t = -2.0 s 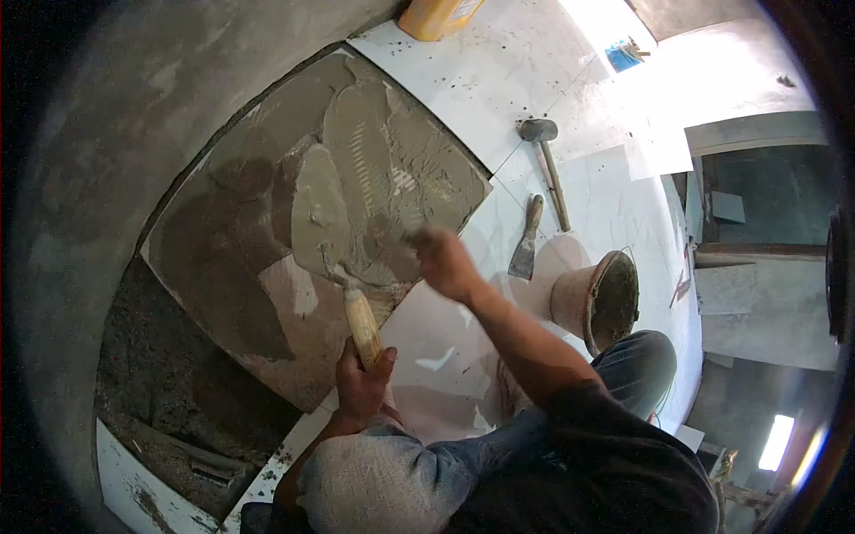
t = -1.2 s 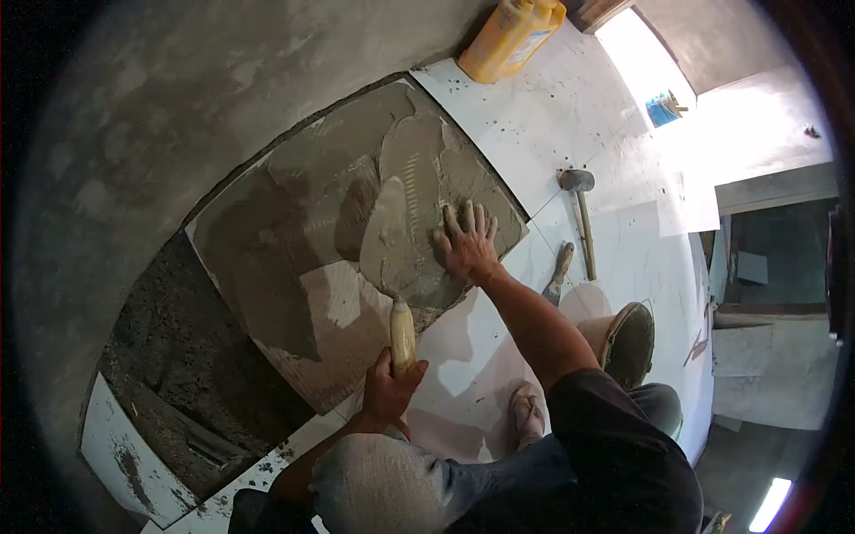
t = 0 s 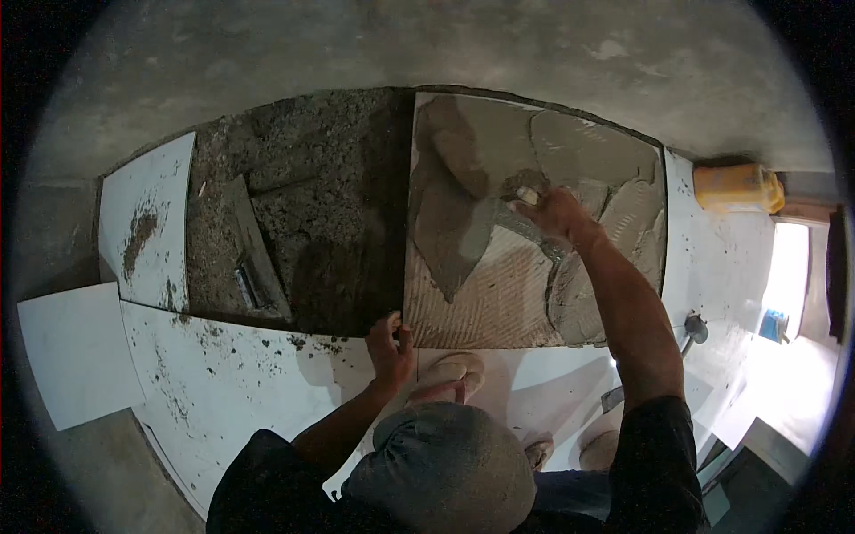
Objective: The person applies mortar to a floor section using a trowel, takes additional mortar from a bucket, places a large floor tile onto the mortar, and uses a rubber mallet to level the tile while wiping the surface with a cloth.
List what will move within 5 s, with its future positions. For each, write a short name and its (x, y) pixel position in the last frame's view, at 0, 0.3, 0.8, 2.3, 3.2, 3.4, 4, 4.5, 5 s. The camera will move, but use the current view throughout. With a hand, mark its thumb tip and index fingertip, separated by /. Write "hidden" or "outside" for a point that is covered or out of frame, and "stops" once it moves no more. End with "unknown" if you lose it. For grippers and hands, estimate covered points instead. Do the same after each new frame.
wooden-handled mortar trowel: (492, 184) (479, 244) (485, 282) (481, 308) (488, 290) (544, 260) (540, 291) (501, 335) (557, 295)
left hand: (404, 323)/(395, 315) (404, 318)/(403, 319) (389, 301)/(399, 300) (369, 287)/(395, 302) (368, 289)/(392, 302) (367, 289)/(389, 302) stops
right hand: (516, 206)/(526, 195) (516, 262)/(536, 245) (528, 297)/(535, 267) (515, 334)/(529, 313) (513, 324)/(533, 308) (559, 300)/(572, 296) (555, 329)/(565, 326) (521, 366)/(529, 359) (580, 331)/(590, 324)

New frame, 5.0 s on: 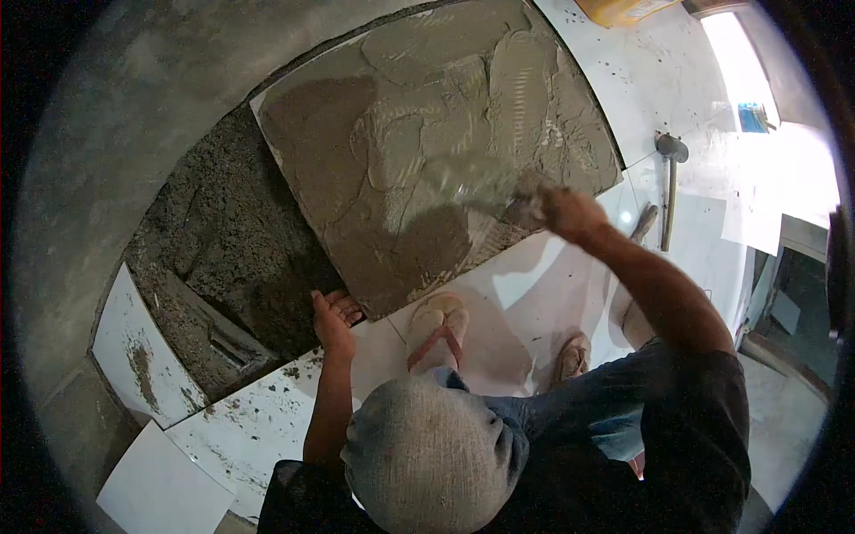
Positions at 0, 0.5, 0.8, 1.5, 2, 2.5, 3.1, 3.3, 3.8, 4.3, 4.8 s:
wooden-handled mortar trowel: (494, 190) (451, 244) (508, 229) (564, 181) (553, 122) (534, 79) (508, 63) (435, 78) (458, 46) (343, 119) (321, 118)
right hand: (539, 212)/(548, 199) (470, 281)/(485, 278) (525, 270)/(542, 262) (571, 213)/(571, 222) (548, 148)/(563, 142) (549, 96)/(540, 106) (520, 75)/(535, 95) (450, 93)/(463, 105) (475, 65)/(495, 61) (383, 145)/(384, 133) (322, 135)/(350, 136)

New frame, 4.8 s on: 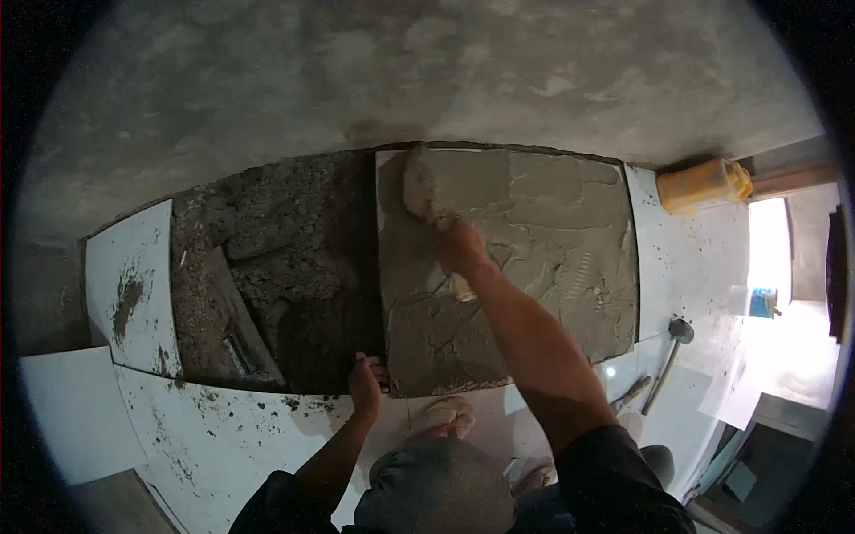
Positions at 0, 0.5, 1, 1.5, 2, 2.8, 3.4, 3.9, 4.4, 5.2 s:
wooden-handled mortar trowel: (432, 207) (425, 212) (458, 321) (437, 281) (483, 298) (495, 369) (463, 374) (486, 369) (557, 345) (483, 357)
left hand: (359, 354)/(379, 363) (360, 352)/(382, 361) (358, 353)/(383, 361) (356, 354)/(380, 362) (354, 353)/(377, 358) (348, 351)/(372, 359) (341, 349)/(369, 358) (339, 349)/(363, 357) stops
right hand: (429, 224)/(445, 234) (447, 228)/(463, 230) (503, 334)/(507, 316) (469, 296)/(489, 290) (515, 331)/(531, 318) (517, 395)/(528, 379) (489, 395)/(494, 375) (521, 397)/(528, 378) (576, 378)/(585, 366) (489, 402)/(499, 390)

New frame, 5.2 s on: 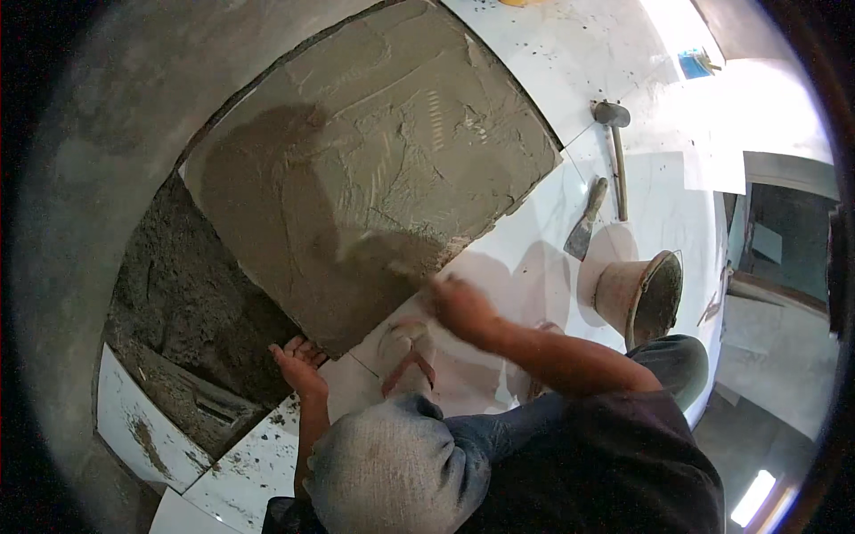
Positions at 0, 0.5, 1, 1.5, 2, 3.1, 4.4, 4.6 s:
wooden-handled mortar trowel: (394, 264) (389, 190) (646, 214) (660, 307) (633, 322) (634, 325) (668, 295) (553, 183)
left hand: (271, 345)/(300, 334) (271, 344)/(299, 336) (333, 282)/(335, 272) (622, 259)/(609, 249) (618, 322)/(605, 320) (626, 295)/(618, 304) (593, 316)/(572, 299) (464, 369)/(449, 352)
right hand: (431, 305)/(435, 285) (424, 213)/(439, 208) (672, 254)/(669, 258) (656, 342)/(658, 337) (633, 356)/(634, 352) (631, 360)/(636, 355) (685, 341)/(676, 330) (602, 243)/(597, 219)

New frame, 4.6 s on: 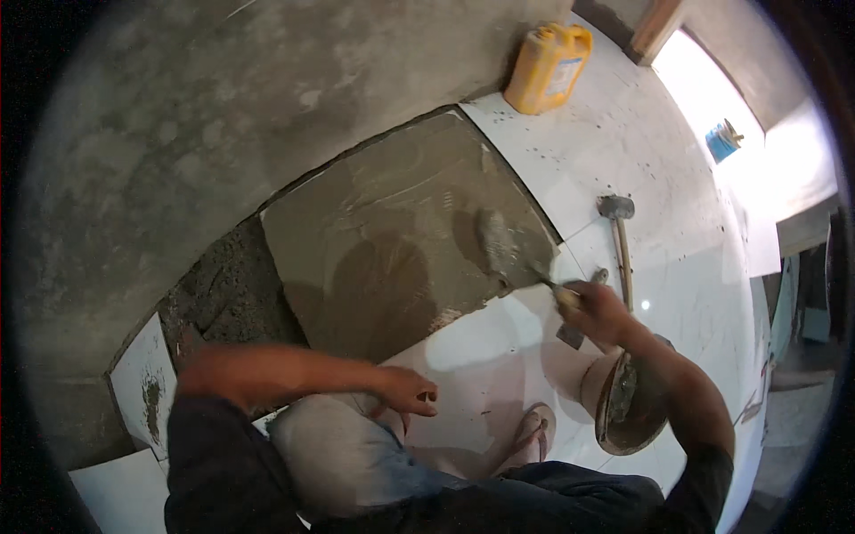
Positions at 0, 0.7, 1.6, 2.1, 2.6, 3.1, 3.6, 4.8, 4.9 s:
wooden-handled mortar trowel: (521, 262) (449, 213) (439, 221) (393, 255) (375, 273) (448, 153) (446, 151) (467, 153) (471, 142)
left hand: (432, 420)/(429, 407) (417, 418)/(422, 407) (428, 428)/(429, 422) (423, 425)/(428, 419) stops
right hand: (565, 315)/(566, 295) (462, 266)/(470, 249) (451, 251)/(462, 241) (410, 269)/(423, 270) (403, 285)/(416, 278) (453, 166)/(465, 167) (455, 160)/(468, 170) (464, 173)/(480, 182) (464, 165)/(482, 168)

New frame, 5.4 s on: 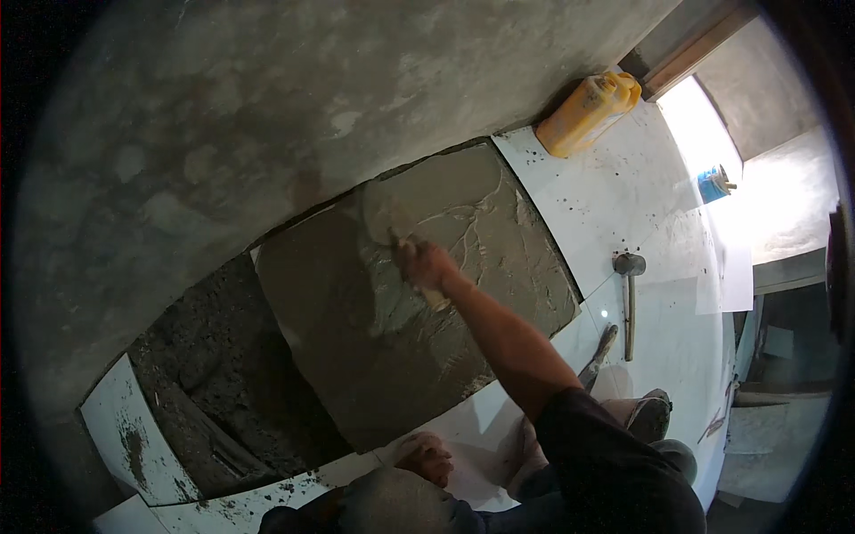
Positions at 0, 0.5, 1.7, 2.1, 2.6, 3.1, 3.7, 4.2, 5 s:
wooden-handled mortar trowel: (395, 234) (481, 219) (337, 316) (348, 269) (404, 297) (503, 235) (506, 215) (526, 269) (503, 230)
right hand: (405, 254)/(417, 250) (479, 256)/(477, 238) (359, 336)/(361, 316) (373, 278)/(393, 277) (432, 322)/(437, 304) (498, 266)/(507, 259) (500, 227)/(508, 241) (519, 281)/(521, 297) (477, 237)/(489, 243)

